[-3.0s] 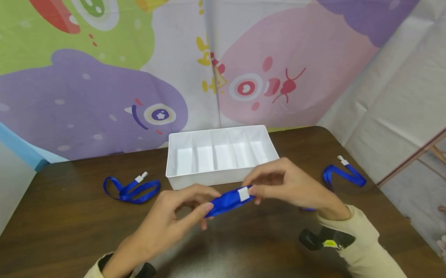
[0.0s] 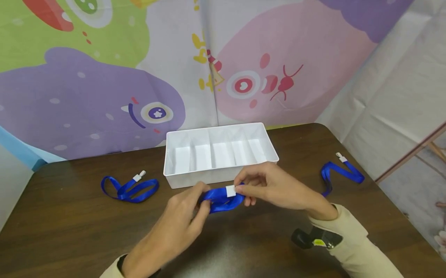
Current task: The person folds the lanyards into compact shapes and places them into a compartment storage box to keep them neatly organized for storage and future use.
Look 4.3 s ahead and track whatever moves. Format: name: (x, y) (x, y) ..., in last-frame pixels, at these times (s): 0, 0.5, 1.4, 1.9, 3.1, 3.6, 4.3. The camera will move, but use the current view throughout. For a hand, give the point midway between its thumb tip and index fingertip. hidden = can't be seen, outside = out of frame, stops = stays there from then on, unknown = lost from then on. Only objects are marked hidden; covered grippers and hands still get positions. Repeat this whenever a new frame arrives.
blue lanyard with white clip: (223, 199) (229, 197) (224, 208) (226, 210) (219, 192) (218, 190) (222, 191)
left hand: (210, 197) (217, 206) (211, 204) (215, 209) (200, 185) (195, 187) (197, 193)
right hand: (233, 188) (242, 184) (236, 195) (238, 195) (241, 191) (242, 186) (240, 183)

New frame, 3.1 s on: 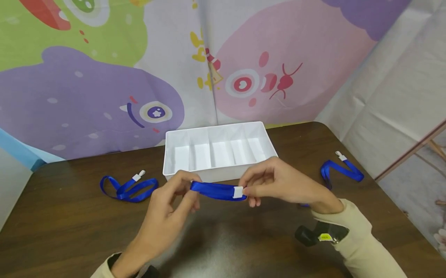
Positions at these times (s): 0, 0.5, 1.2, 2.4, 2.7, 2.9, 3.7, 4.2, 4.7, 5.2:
blue lanyard with white clip: (218, 192) (217, 190) (221, 190) (221, 195) (221, 198) (219, 205) (221, 228) (215, 225) (219, 203) (223, 199)
left hand: (200, 185) (194, 187) (196, 193) (199, 197) (201, 205) (202, 216) (225, 218) (220, 213) (221, 198) (219, 201)
right hand: (240, 190) (241, 186) (240, 182) (240, 186) (240, 183) (236, 188) (220, 216) (218, 219) (220, 194) (218, 192)

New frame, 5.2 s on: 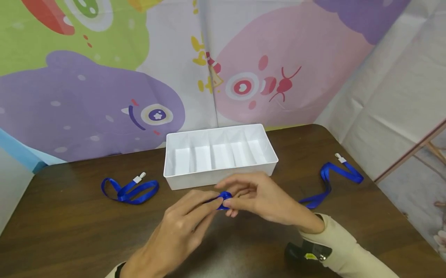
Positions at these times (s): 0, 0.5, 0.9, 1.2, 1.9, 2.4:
blue lanyard with white clip: (224, 200) (227, 190) (257, 149) (257, 144) (258, 152) (258, 151)
left hand: (219, 201) (213, 193) (197, 181) (194, 182) (195, 186) (195, 187)
right hand: (218, 193) (232, 184) (259, 149) (258, 143) (250, 151) (266, 145)

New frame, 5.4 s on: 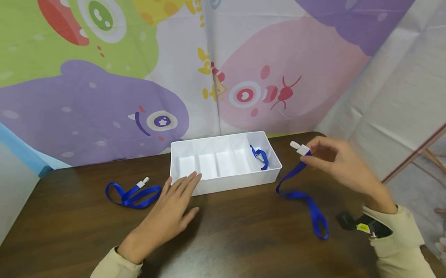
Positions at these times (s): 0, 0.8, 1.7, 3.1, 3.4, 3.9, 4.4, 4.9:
blue lanyard with white clip: (301, 195) (247, 220) (213, 192) (187, 181) (193, 186) (202, 184) (196, 203) (201, 198)
left hand: (199, 189) (226, 202) (174, 178) (88, 148) (92, 166) (104, 183) (86, 221) (102, 203)
right hand: (296, 158) (230, 202) (228, 206) (279, 204) (287, 193) (293, 180) (291, 183) (291, 187)

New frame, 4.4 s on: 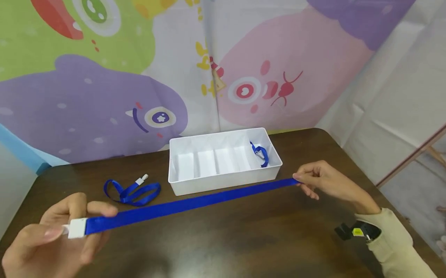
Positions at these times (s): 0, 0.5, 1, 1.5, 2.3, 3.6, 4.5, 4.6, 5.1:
blue lanyard with white clip: (195, 202) (199, 197) (210, 198) (206, 193) (204, 181) (216, 206) (216, 210) (215, 213) (213, 216)
left hand: (82, 221) (98, 202) (110, 197) (106, 193) (117, 173) (165, 183) (210, 186) (212, 188) (216, 194)
right hand: (291, 180) (292, 185) (308, 192) (305, 186) (292, 176) (274, 181) (240, 186) (236, 189) (230, 190)

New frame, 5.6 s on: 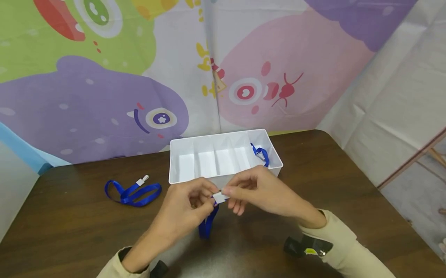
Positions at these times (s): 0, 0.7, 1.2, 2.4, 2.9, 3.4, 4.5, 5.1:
blue lanyard with white clip: (209, 218) (213, 212) (214, 212) (220, 187) (217, 186) (216, 179) (221, 180) (220, 191)
left hand: (214, 195) (218, 197) (218, 197) (185, 193) (174, 195) (170, 190) (169, 190) (172, 210)
right hand: (222, 192) (226, 193) (225, 197) (266, 167) (269, 165) (274, 164) (272, 168) (268, 170)

